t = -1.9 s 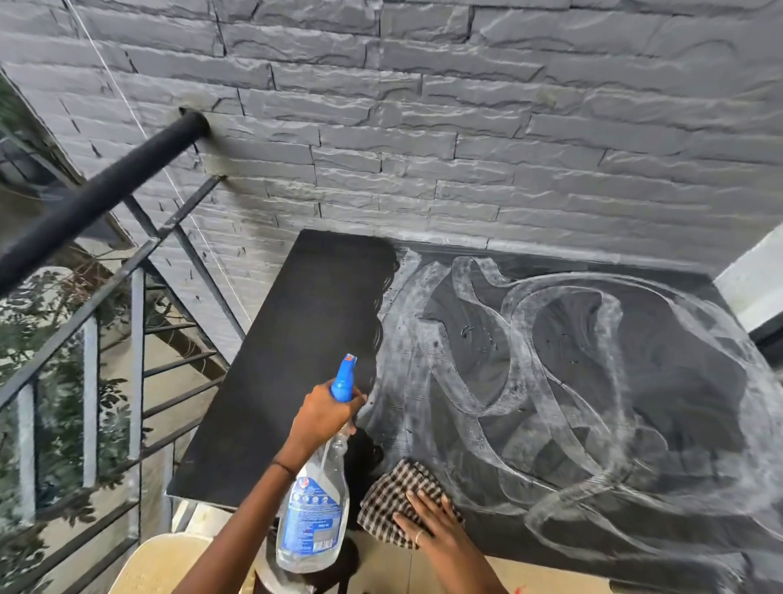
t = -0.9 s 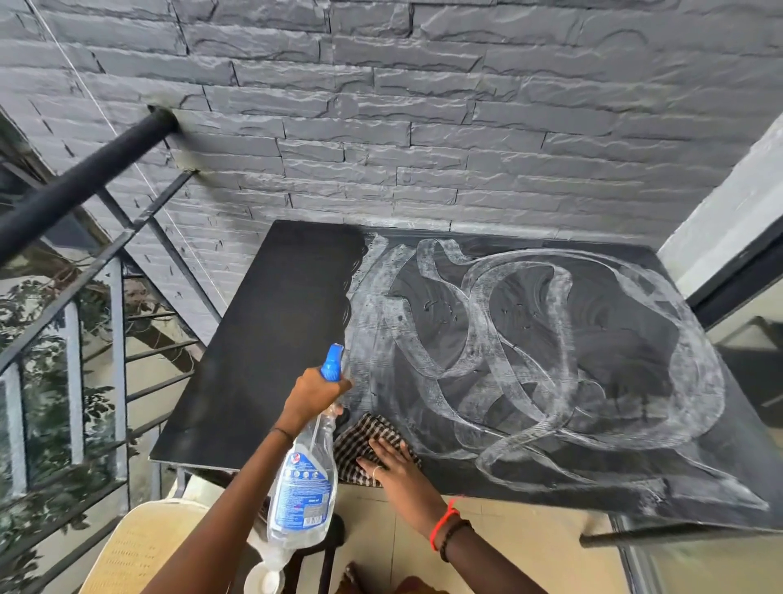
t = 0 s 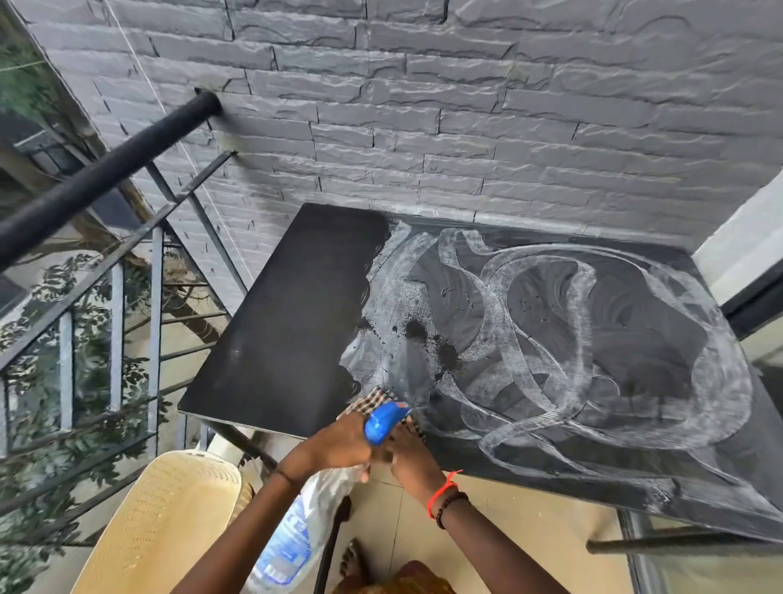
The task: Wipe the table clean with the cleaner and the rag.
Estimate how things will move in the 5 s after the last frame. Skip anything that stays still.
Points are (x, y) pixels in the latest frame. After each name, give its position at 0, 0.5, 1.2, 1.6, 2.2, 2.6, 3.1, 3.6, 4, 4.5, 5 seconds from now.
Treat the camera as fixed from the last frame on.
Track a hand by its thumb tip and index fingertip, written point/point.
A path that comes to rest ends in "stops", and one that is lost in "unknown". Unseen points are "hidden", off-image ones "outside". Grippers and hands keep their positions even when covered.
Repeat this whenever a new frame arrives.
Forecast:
clear spray bottle with blue nozzle: (316, 508) (277, 506) (272, 435) (274, 403) (272, 344) (278, 328) (285, 328) (326, 301) (376, 261) (359, 304) (391, 266)
checkered rag: (377, 414) (418, 400) (420, 416) (380, 352) (415, 323) (373, 376) (397, 296) (421, 325) (432, 313) stops
left hand: (396, 456)/(379, 461) (333, 422)/(319, 433) (309, 356)/(297, 360) (310, 332)/(300, 335) (306, 284)/(296, 287) (313, 273)/(303, 276) (319, 274)/(311, 278) (356, 254)/(349, 255) (405, 223)/(400, 222) (393, 259)/(387, 260) (426, 226)/(420, 226)
right hand: (386, 448)/(374, 427) (447, 421)/(416, 391) (459, 457)/(419, 424) (394, 369)/(371, 350) (428, 341)/(407, 316) (390, 439)/(366, 405) (406, 311)/(389, 292) (436, 377)/(414, 348) (435, 347)/(422, 318) (442, 365)/(426, 336) (436, 368)/(420, 335)

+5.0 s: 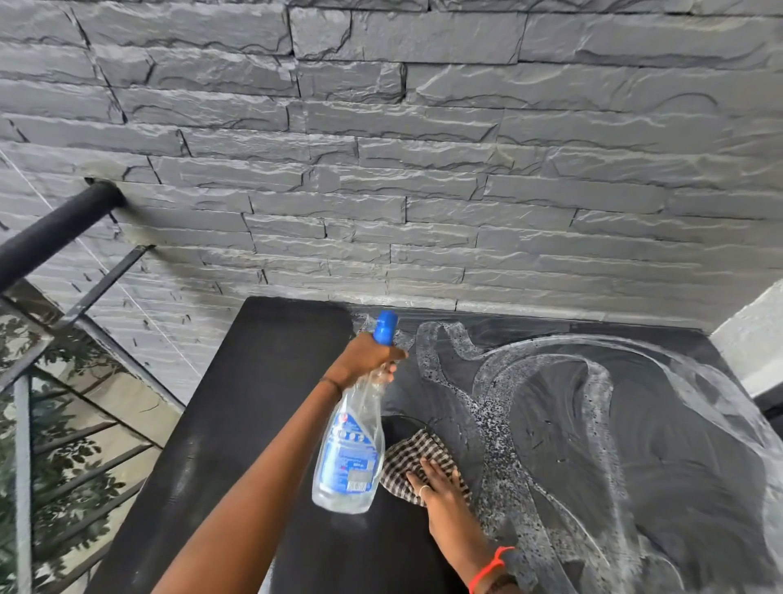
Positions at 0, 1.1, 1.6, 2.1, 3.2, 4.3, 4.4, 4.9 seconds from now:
clear spray bottle with blue nozzle: (356, 425) (236, 443) (253, 405) (260, 377) (266, 366) (230, 373) (228, 371) (222, 364)
checkered rag: (422, 468) (332, 420) (400, 355) (368, 407) (372, 318) (332, 311) (298, 306) (335, 308)
left hand: (402, 359)/(394, 363) (269, 360)/(260, 363) (280, 333)/(272, 338) (286, 313)/(278, 316) (292, 305)/(286, 308) (255, 309)/(249, 312) (252, 307)/(247, 312) (248, 300)/(242, 305)
right hand: (430, 566)/(404, 509) (346, 442)/(328, 418) (417, 375)/(394, 350) (389, 460)/(360, 427) (388, 331)/(366, 316) (336, 323)/(328, 314) (298, 314)/(296, 314) (345, 316)/(335, 310)

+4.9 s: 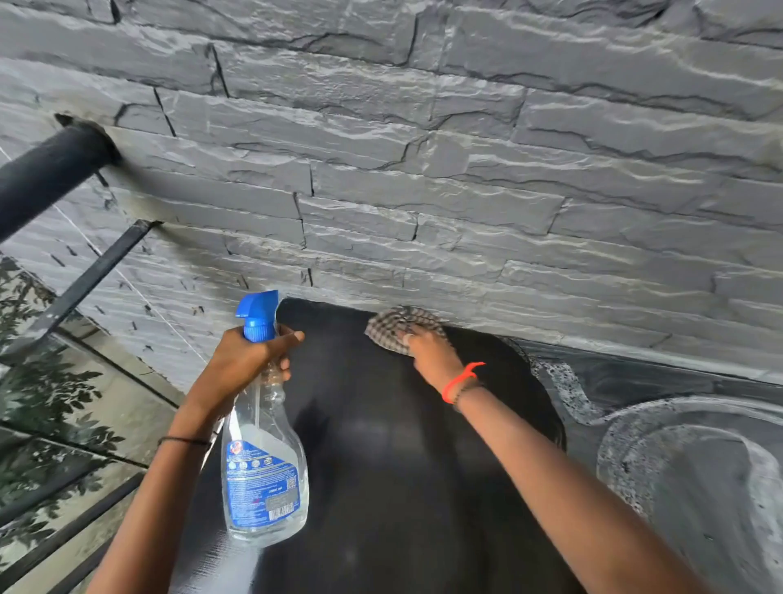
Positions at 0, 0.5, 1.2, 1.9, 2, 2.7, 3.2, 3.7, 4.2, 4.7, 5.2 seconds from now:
clear spray bottle with blue nozzle: (263, 437) (314, 469) outside outside outside outside outside outside outside outside outside
checkered rag: (404, 331) (535, 362) (620, 404) (627, 409) (627, 408) outside outside (682, 578) outside outside outside
left hand: (302, 333)/(294, 340) (361, 359)/(352, 364) (583, 545)/(571, 551) outside outside outside outside outside outside outside outside
right hand: (419, 345)/(403, 332) (538, 384)/(520, 363) (642, 420)/(615, 398) (662, 428)/(620, 409) (663, 430)/(623, 412) outside/(678, 584) outside/(564, 582) outside/(661, 559) outside outside outside

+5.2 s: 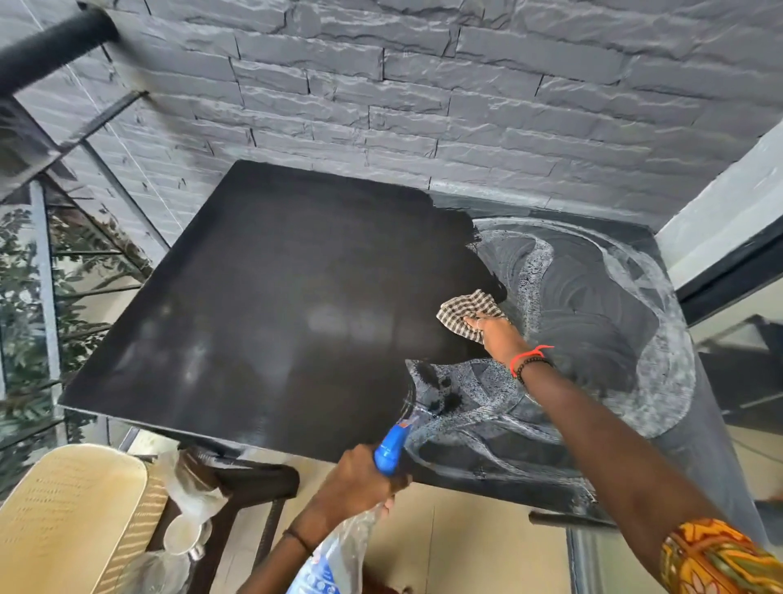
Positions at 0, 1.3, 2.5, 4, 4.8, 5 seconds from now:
clear spray bottle with blue nozzle: (343, 545) (280, 593) (425, 518) (437, 476) (414, 430) (408, 423)
checkered rag: (470, 315) (369, 454) (609, 485) (510, 441) (477, 394) (507, 449)
left hand: (410, 476)/(392, 493) (330, 472)/(317, 482) (486, 435)/(473, 436) (498, 398)/(488, 400) (466, 355)/(455, 359) (459, 348)/(448, 353)
right hand: (499, 333)/(468, 314) (382, 473)/(359, 448) (615, 543)/(605, 481) (524, 463)/(501, 428) (491, 413)/(468, 384) (506, 554)/(487, 503)

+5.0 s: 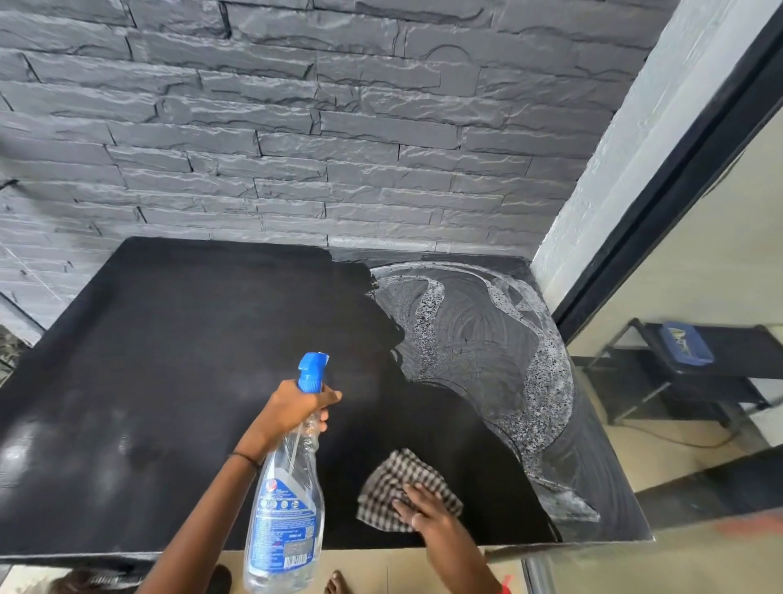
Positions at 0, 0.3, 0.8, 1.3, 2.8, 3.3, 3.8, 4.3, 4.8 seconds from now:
clear spray bottle with blue nozzle: (290, 485) (281, 478) (296, 433) (298, 413) (397, 446) (367, 447) (342, 427) (326, 373) (307, 358)
checkered rag: (406, 491) (441, 411) (416, 457) (392, 380) (472, 395) (472, 398) (430, 332) (446, 380) (393, 312)
left hand: (339, 396)/(328, 404) (330, 387)/(320, 395) (340, 354)/(329, 361) (344, 342)/(335, 346) (441, 379)/(434, 385) (408, 374)/(400, 379) (378, 354)/(370, 359) (359, 310)/(351, 315) (341, 298)/(334, 303)
right hand: outside/(389, 554) (462, 435)/(432, 401) (425, 528)/(405, 501) (408, 399)/(382, 373) (489, 415)/(467, 388) (487, 421)/(465, 391) (434, 339)/(423, 335) (465, 431)/(440, 400) (402, 323)/(387, 309)

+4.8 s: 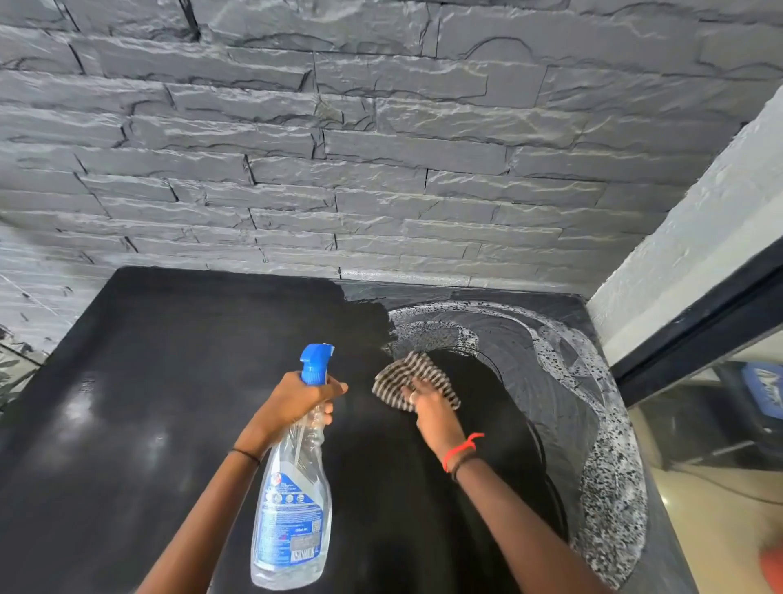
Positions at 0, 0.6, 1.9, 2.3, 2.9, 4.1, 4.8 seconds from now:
clear spray bottle with blue nozzle: (295, 480) (278, 444) (294, 375) (325, 369) (407, 393) (337, 404) (312, 369)
checkered rag: (414, 382) (443, 339) (429, 374) (449, 365) (469, 373) (473, 314) (449, 296)
left hand: (344, 388)/(335, 394) (324, 360)/(314, 366) (336, 309)/(325, 310) (364, 312)/(355, 312) (469, 338)/(464, 339) (386, 332)/(378, 334) (345, 299)/(339, 303)
right hand: (424, 399)/(406, 376) (454, 361)/(437, 338) (452, 399)/(421, 370) (467, 390)/(442, 360) (462, 386)/(446, 372) (479, 326)/(469, 319) (464, 310)/(444, 295)

